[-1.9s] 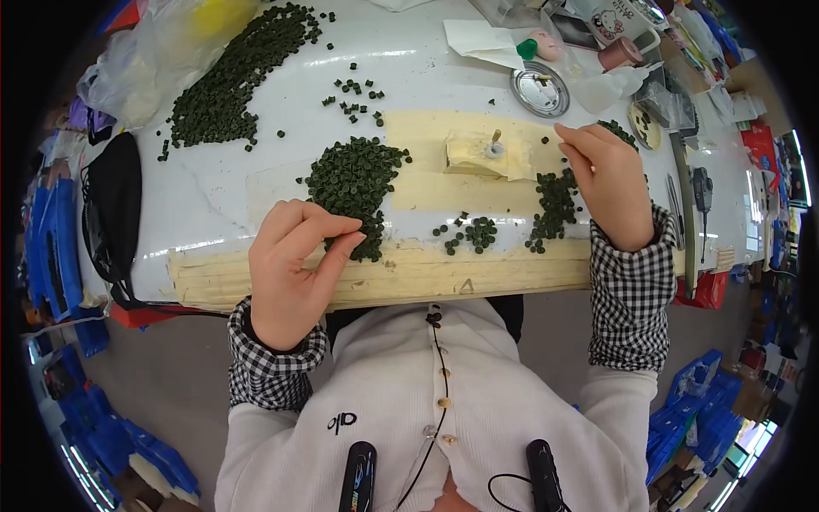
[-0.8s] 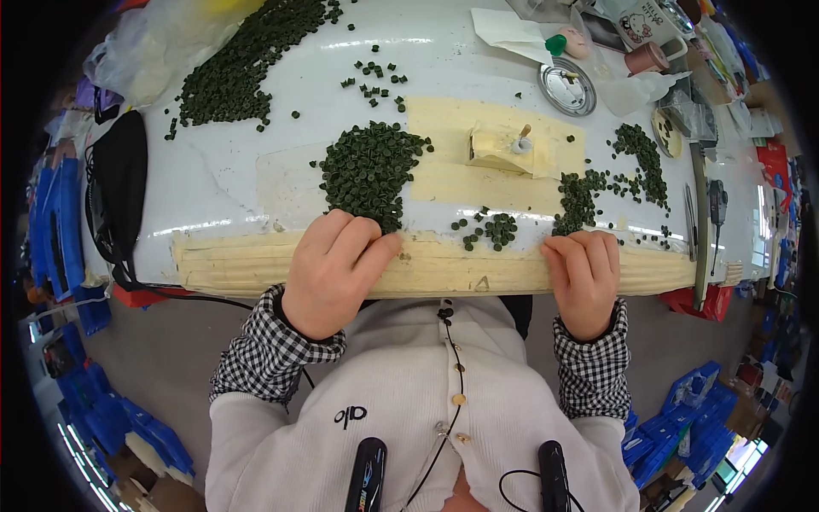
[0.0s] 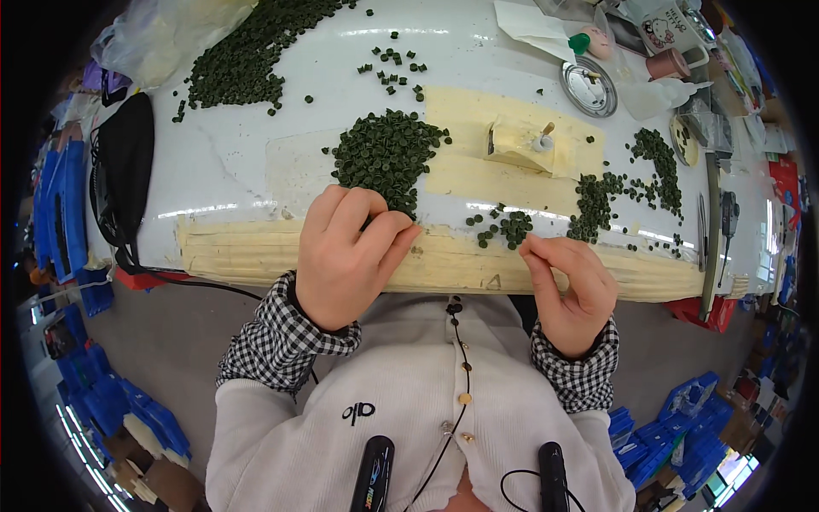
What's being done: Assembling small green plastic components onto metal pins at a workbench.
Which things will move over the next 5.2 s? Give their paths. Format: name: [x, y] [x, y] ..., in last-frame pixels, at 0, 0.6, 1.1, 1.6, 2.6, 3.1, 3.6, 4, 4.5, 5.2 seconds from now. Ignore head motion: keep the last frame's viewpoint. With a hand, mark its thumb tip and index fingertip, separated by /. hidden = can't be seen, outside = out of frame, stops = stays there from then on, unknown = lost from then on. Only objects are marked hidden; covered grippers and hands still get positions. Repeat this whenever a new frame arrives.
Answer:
small green plastic cap: hidden hidden [441, 202] [466, 213] [470, 198] [471, 197] [481, 210] [483, 221] [486, 221] [477, 193]
small green plastic insert: hidden [523, 228] [500, 224] [478, 215] [476, 198] [477, 196] [485, 210] [489, 220] [492, 221] hidden
left hand: [401, 230]/[399, 221] [400, 226]/[403, 219] [414, 199]/[440, 186] [447, 223]/[456, 194] [455, 215]/[462, 185] [455, 213]/[461, 187] [462, 224]/[468, 202] [469, 234]/[474, 212] [468, 237]/[478, 214] [460, 207]/[468, 182]
right hand: [531, 255]/[532, 239] [527, 237]/[509, 209] [497, 245]/[492, 211] [480, 227]/[479, 193] [480, 230]/[478, 194] [483, 233]/[480, 195] [489, 220]/[496, 202] [493, 224]/[497, 209] [491, 227]/[498, 208] [554, 135]/[563, 122]

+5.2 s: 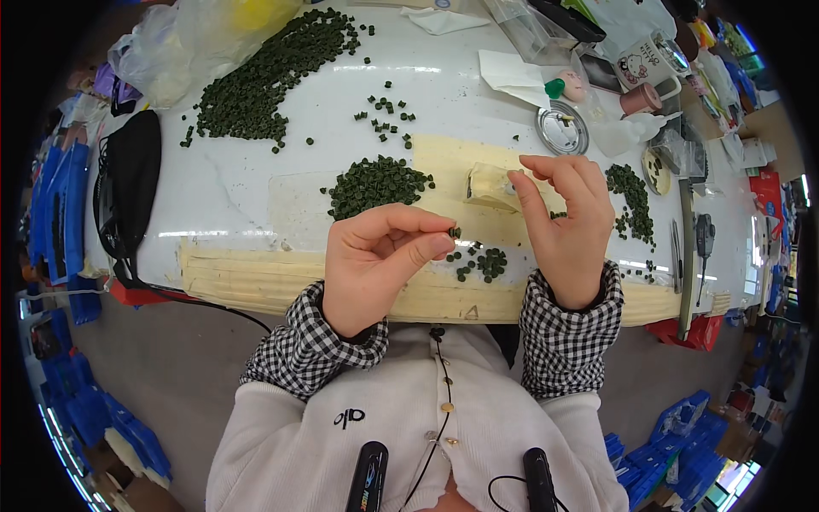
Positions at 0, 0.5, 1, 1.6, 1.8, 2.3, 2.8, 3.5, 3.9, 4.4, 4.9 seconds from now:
thin metal applicator pin with tan handle: [520, 168] [503, 235] [488, 237] [523, 180] [518, 175] stops
small green plastic cap: [454, 233] [462, 241] [457, 237] [452, 233] [450, 231] [453, 235] [458, 250] [459, 260] [459, 260] [458, 265] [456, 267]
right hand: [525, 178]/[533, 166] [528, 224]/[522, 212] [514, 226]/[506, 217] [541, 176]/[543, 169] [536, 198]/[542, 175] [476, 271]/[465, 234] [471, 271]/[464, 245] [473, 280]/[464, 258] [472, 277]/[464, 256] [468, 282]/[462, 260] [468, 284]/[458, 261]

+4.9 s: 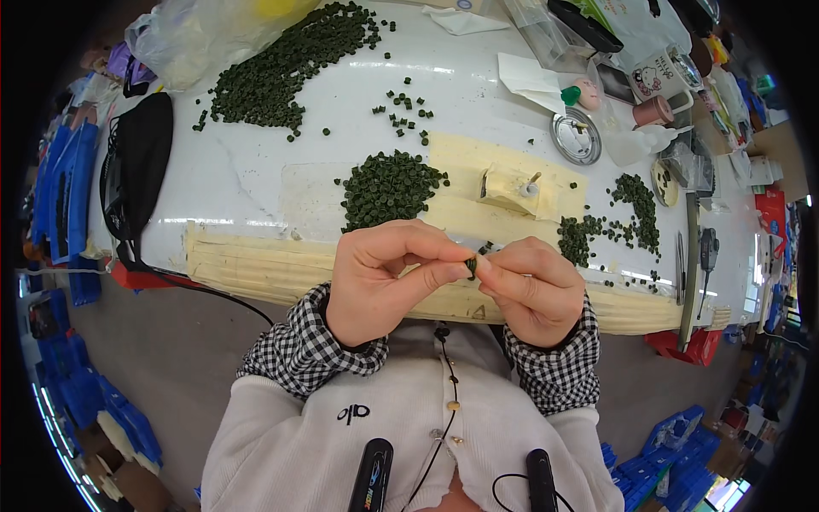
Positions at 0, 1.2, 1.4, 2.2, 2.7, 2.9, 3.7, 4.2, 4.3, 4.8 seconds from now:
left hand: [451, 273]/[463, 257] [457, 271]/[468, 252] [458, 274]/[469, 256] [454, 259]/[461, 241] [456, 264]/[466, 239] [455, 266]/[465, 241] [407, 232]/[410, 220] [394, 273]/[394, 264] [396, 273]/[398, 264] [481, 280]/[491, 262]
right hand: [480, 282]/[473, 259] [480, 283]/[477, 255] [481, 285]/[477, 258] [541, 240]/[547, 222] [484, 279]/[485, 249] [485, 281]/[485, 250] [558, 261]/[565, 259] [543, 267]/[549, 257] [543, 266]/[548, 256] [523, 271]/[518, 260]

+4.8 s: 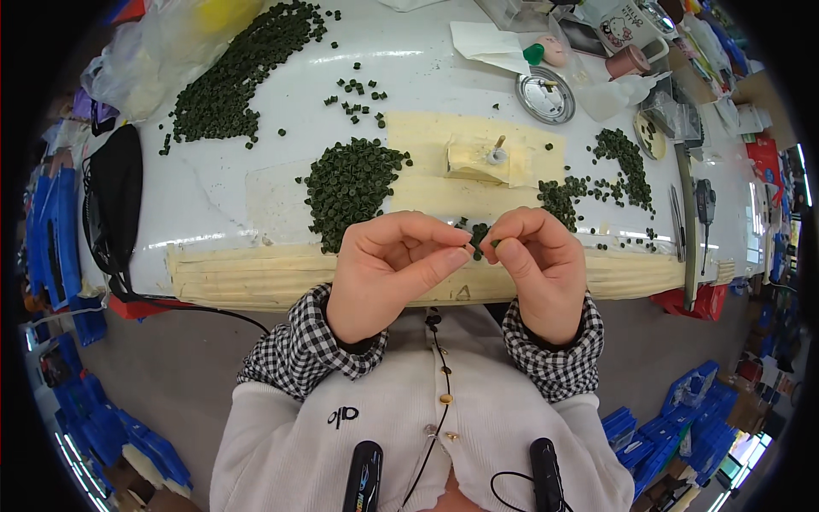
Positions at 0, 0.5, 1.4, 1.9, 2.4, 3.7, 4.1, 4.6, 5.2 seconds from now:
small green plastic cap: [466, 246] [459, 244] [465, 242] [463, 250] [464, 242] [461, 246] [459, 244] [459, 235] [449, 216]
small green plastic insert: [495, 243] [476, 240] [474, 239] [467, 249] [467, 242] [464, 245] [463, 244] [463, 234] hidden
right hand: [499, 245]/[493, 234] [477, 247]/[478, 232] [468, 248]/[477, 232] [467, 255]/[471, 242] [470, 252]/[473, 236] [465, 250]/[469, 235] [467, 247]/[468, 232] [471, 238]/[475, 221] [520, 150]/[529, 136]

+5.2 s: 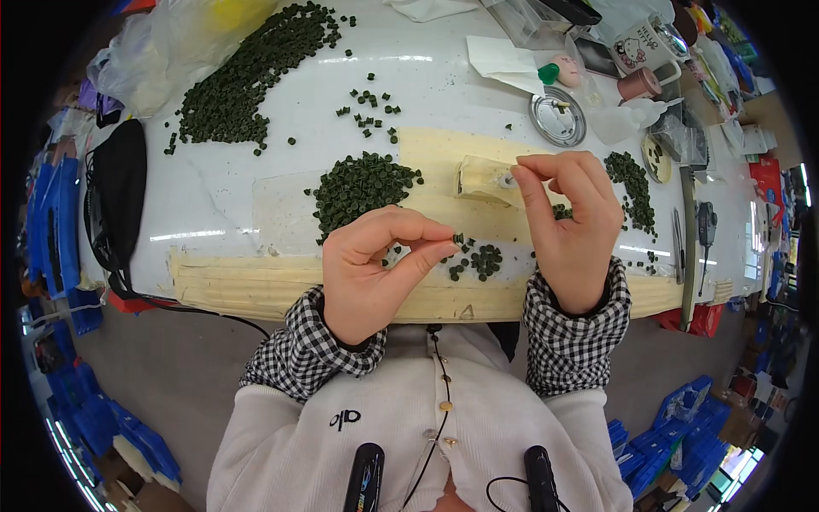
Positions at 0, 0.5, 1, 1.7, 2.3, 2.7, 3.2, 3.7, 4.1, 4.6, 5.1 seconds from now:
thin metal applicator pin with tan handle: [514, 168] [491, 236] [486, 238] [512, 167] stops
small green plastic cap: [458, 238] [460, 243] [461, 244] [458, 241] [460, 241] [460, 243] [461, 248] [463, 248] [463, 248] [443, 261] [439, 263]
left hand: [443, 252]/[441, 235] [446, 255]/[445, 241] [445, 255]/[445, 241] [443, 253]/[442, 239] [439, 254]/[442, 239] [441, 250]/[447, 236] [439, 257]/[448, 242] [442, 261]/[447, 245] [442, 263]/[448, 243] [422, 272]/[428, 262] [400, 252]/[405, 238]
right hand: [531, 175]/[541, 162] [517, 223]/[509, 215] [511, 228]/[507, 220] [526, 196]/[534, 169] [480, 275]/[471, 237] [476, 275]/[466, 240] [479, 277]/[466, 244] [482, 279]/[469, 244] [482, 280]/[469, 244] [554, 246]/[562, 227] [543, 255]/[548, 242]

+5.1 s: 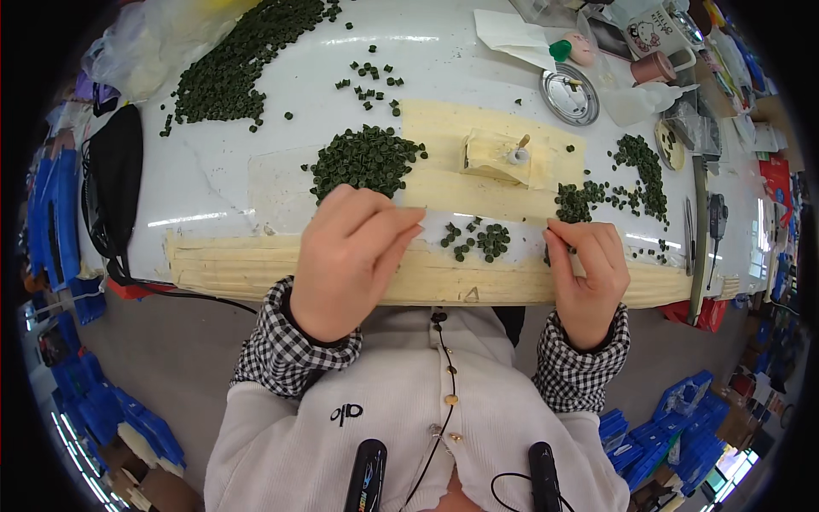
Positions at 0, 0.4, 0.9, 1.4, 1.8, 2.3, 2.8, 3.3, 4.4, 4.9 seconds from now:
small green plastic cap: hidden hidden hidden [450, 240] [462, 242] [469, 242] [469, 239] [474, 239] [459, 232] [454, 228]
small green plastic insert: hidden hidden [527, 235] [492, 242] [484, 240] [474, 238] [476, 238] [479, 237] [463, 232] [458, 228]
left hand: [403, 230]/[409, 216] [394, 239]/[393, 223] [426, 250]/[431, 234] [439, 252]/[455, 222] [442, 259]/[452, 231] [450, 262]/[455, 239] [452, 256]/[457, 232] [454, 258]/[460, 234] [443, 241]/[445, 223] [436, 237]/[440, 218]
right hand: [554, 238]/[559, 225] [544, 249]/[547, 231] [530, 242]/[519, 224] [491, 245]/[486, 231] [486, 239]/[480, 235] [478, 235]/[480, 232] [481, 233]/[486, 232] [482, 231]/[487, 231] [470, 258]/[474, 215] [465, 268]/[461, 222]

